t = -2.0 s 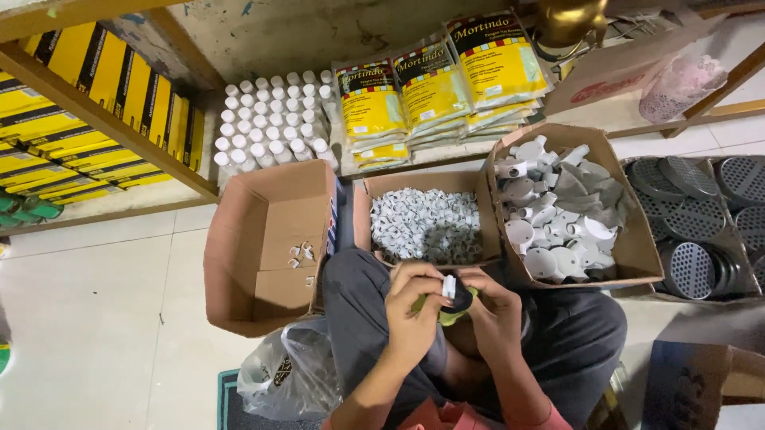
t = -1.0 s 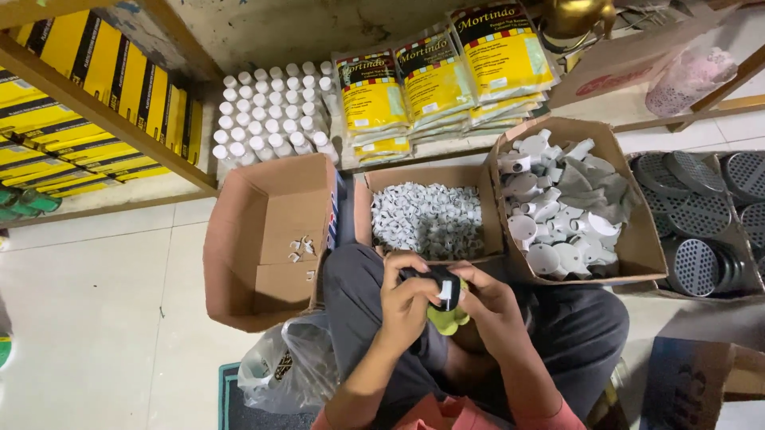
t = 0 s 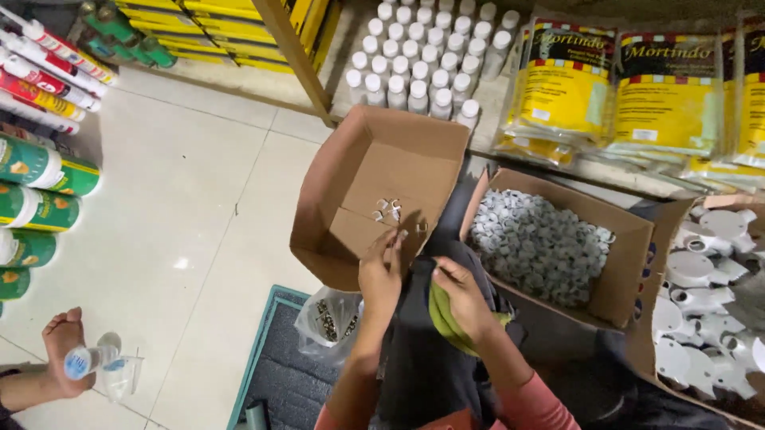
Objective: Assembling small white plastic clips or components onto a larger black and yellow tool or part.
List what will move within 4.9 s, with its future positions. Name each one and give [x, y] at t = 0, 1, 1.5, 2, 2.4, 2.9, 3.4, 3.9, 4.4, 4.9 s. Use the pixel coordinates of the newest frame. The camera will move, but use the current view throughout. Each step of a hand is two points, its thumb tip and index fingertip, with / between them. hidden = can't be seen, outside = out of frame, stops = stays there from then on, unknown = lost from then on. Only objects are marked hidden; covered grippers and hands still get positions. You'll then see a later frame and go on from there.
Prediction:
black and yellow-green cloth: [447, 311] [595, 352] [583, 326] [603, 378] [583, 394] [600, 383] [600, 397] [573, 376] [506, 320] [527, 311]
small white plastic clip: hidden hidden [614, 300] [643, 375] [633, 381] [612, 386] [591, 369] [572, 354] [421, 242] hidden
left hand: [396, 242]/[397, 231] [532, 255]/[532, 247] [604, 305]/[608, 310] [629, 374]/[638, 361] [623, 382]/[627, 370] [598, 383]/[618, 375] [585, 371]/[594, 353] [564, 357]/[570, 341] [416, 248]/[412, 241] [445, 252]/[447, 233]
right hand: [431, 268]/[428, 260] [603, 323]/[582, 312] [603, 325]/[582, 316] [615, 368]/[607, 352] [600, 381]/[601, 393] [661, 389]/[621, 352] [633, 413]/[607, 371] [614, 377]/[586, 348] [434, 260]/[427, 243] [561, 286]/[546, 274]

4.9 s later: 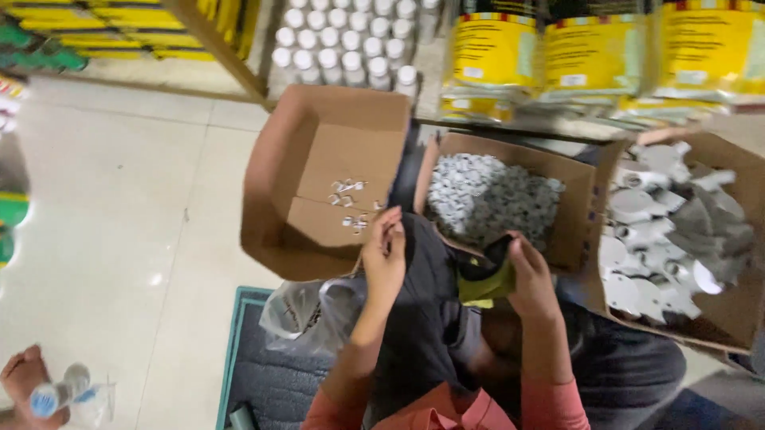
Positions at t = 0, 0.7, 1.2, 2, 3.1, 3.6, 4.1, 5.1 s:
black and yellow-green cloth: [486, 272] [531, 249] [558, 281] [567, 367] [561, 355] [567, 351] [579, 350] [537, 355]
small white plastic clip: hidden hidden [542, 234] hidden [540, 308] [555, 317] [545, 313] [521, 263]
left hand: [398, 227]/[397, 208] [485, 200]/[476, 187] [540, 227]/[544, 237] [567, 351]/[579, 339] [534, 313]/[548, 309] [543, 312]/[563, 320] [535, 306]/[560, 301] [508, 271]/[521, 257]
right hand: [514, 243]/[501, 234] [539, 206]/[537, 207] [589, 274]/[598, 263] [602, 360]/[573, 347] [584, 341]/[585, 331] [589, 346]/[572, 346] [603, 348]/[580, 340] [563, 371]/[528, 357]

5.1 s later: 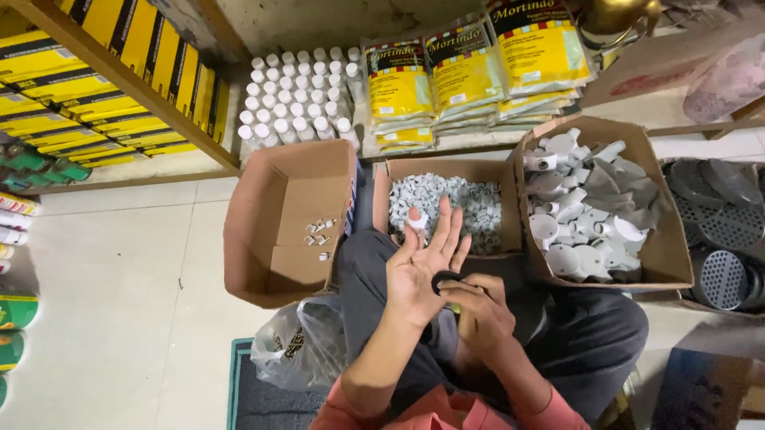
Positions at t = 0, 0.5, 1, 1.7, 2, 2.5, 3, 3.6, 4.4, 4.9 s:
black and yellow-green cloth: [447, 289] [447, 253] [413, 283] [406, 277] [434, 265] [455, 263] [472, 256] [478, 256] [476, 285] [482, 275]
small white plastic clip: [417, 220] [436, 229] [381, 239] hidden hidden hidden hidden hidden hidden hidden
small white plastic clip: hidden hidden hidden hidden hidden hidden hidden [457, 203] [476, 251] [476, 250]
left hand: [412, 229]/[414, 214] [426, 233]/[442, 212] [372, 240]/[386, 232] [331, 241]/[335, 230] [414, 222]/[424, 210] [416, 212]/[416, 205] [428, 207]/[431, 200] [452, 202]/[454, 195] [467, 254]/[470, 246] [476, 261]/[471, 230]
right hand: [468, 295]/[443, 294] [456, 261]/[443, 253] [405, 242]/[387, 231] [400, 251]/[382, 245] [436, 249]/[422, 235] [484, 248]/[476, 236] [487, 247]/[488, 244] [508, 243]/[516, 234] [483, 263]/[502, 251] [490, 272]/[510, 260]

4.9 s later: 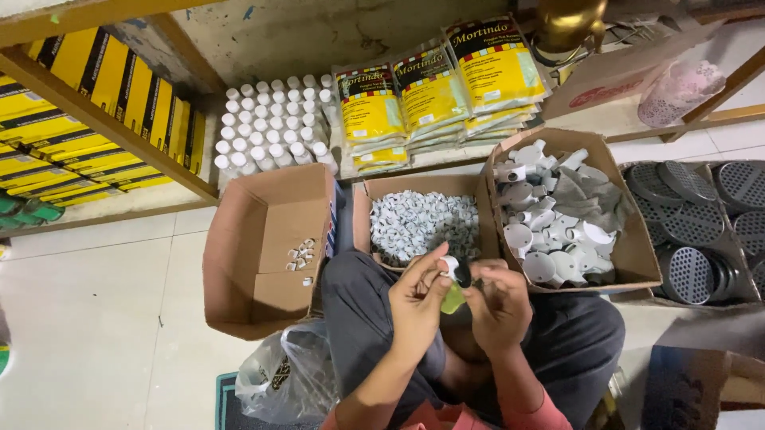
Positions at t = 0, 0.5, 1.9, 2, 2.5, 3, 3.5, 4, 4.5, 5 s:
black and yellow-green cloth: [457, 289] [456, 308] [403, 286] [372, 280] [437, 253] [441, 290] [438, 265] stops
small white plastic clip: [448, 265] [453, 285] [297, 280] hidden hidden hidden hidden hidden hidden hidden
left hand: [449, 276]/[443, 246] [446, 283]/[438, 274] [308, 292]/[292, 285] [316, 291]/[303, 280] [395, 234]/[393, 224] [396, 227]/[395, 220] [422, 213]/[424, 207] [416, 237]/[418, 230] [422, 233]/[421, 227] [427, 223]/[424, 224]
right hand: [465, 285]/[482, 272] [472, 270]/[470, 272] [321, 252]/[316, 254] [341, 243]/[336, 246] [447, 224]/[444, 211] [405, 224]/[407, 227] [433, 220]/[433, 220] [438, 233]/[435, 224] [437, 232]/[435, 218] [432, 229]/[440, 228]

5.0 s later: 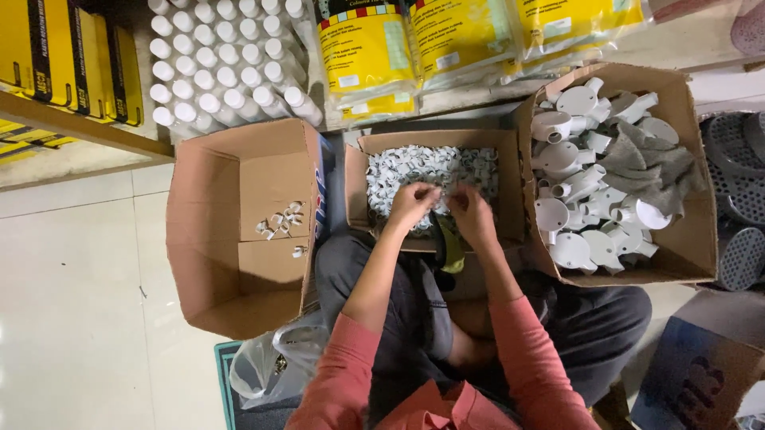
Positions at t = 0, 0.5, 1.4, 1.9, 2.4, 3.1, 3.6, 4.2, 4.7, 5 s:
black and yellow-green cloth: [449, 246] [457, 249] [466, 364] [471, 347] [477, 367] [464, 362] [479, 358] [459, 338] [418, 303] [416, 286]
small white plastic clip: [438, 193] [430, 207] [443, 315] [449, 313] [461, 357] [438, 352] [437, 339] [436, 326] [319, 275] [271, 275]
left hand: [437, 188]/[432, 187] [424, 208]/[433, 196] [453, 314]/[449, 315] [443, 305]/[451, 307] [462, 367]/[468, 337] [426, 367]/[444, 337] [446, 347]/[433, 329] [426, 328]/[424, 324] [320, 287]/[312, 274] [274, 283]/[262, 272]
right hand: [444, 198]/[452, 195] [480, 227]/[478, 236] [476, 333]/[467, 328] [464, 339]/[462, 311] [481, 358]/[469, 339] [507, 337]/[516, 379] [480, 344]/[472, 356] [478, 312]/[455, 297] [325, 270]/[323, 263] [318, 244]/[322, 241]

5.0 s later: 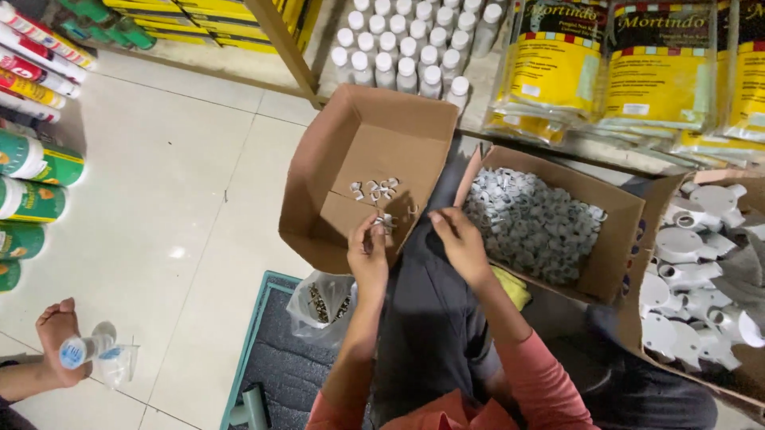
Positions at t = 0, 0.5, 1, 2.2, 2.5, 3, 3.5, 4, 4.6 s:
black and yellow-green cloth: [509, 287] [545, 284] [561, 276] [585, 346] [579, 357] [595, 365] [602, 370] [607, 377] [581, 362]
small white plastic clip: hidden hidden hidden hidden hidden [616, 346] [611, 366] [595, 354] [573, 348]
left hand: [378, 230]/[373, 215] [486, 234]/[494, 222] [511, 226]/[514, 223] [611, 336]/[633, 347] [611, 343]/[648, 360] [618, 362]/[618, 333] [610, 377]/[612, 350] [587, 359]/[595, 326] [568, 345]/[576, 311]
right hand: [434, 212]/[430, 213] [583, 274]/[584, 271] [580, 264]/[580, 244] [607, 331]/[627, 306] [606, 341]/[624, 314] [615, 352]/[624, 359] [626, 362]/[646, 377] [647, 375]/[633, 381] [624, 355]/[604, 358]

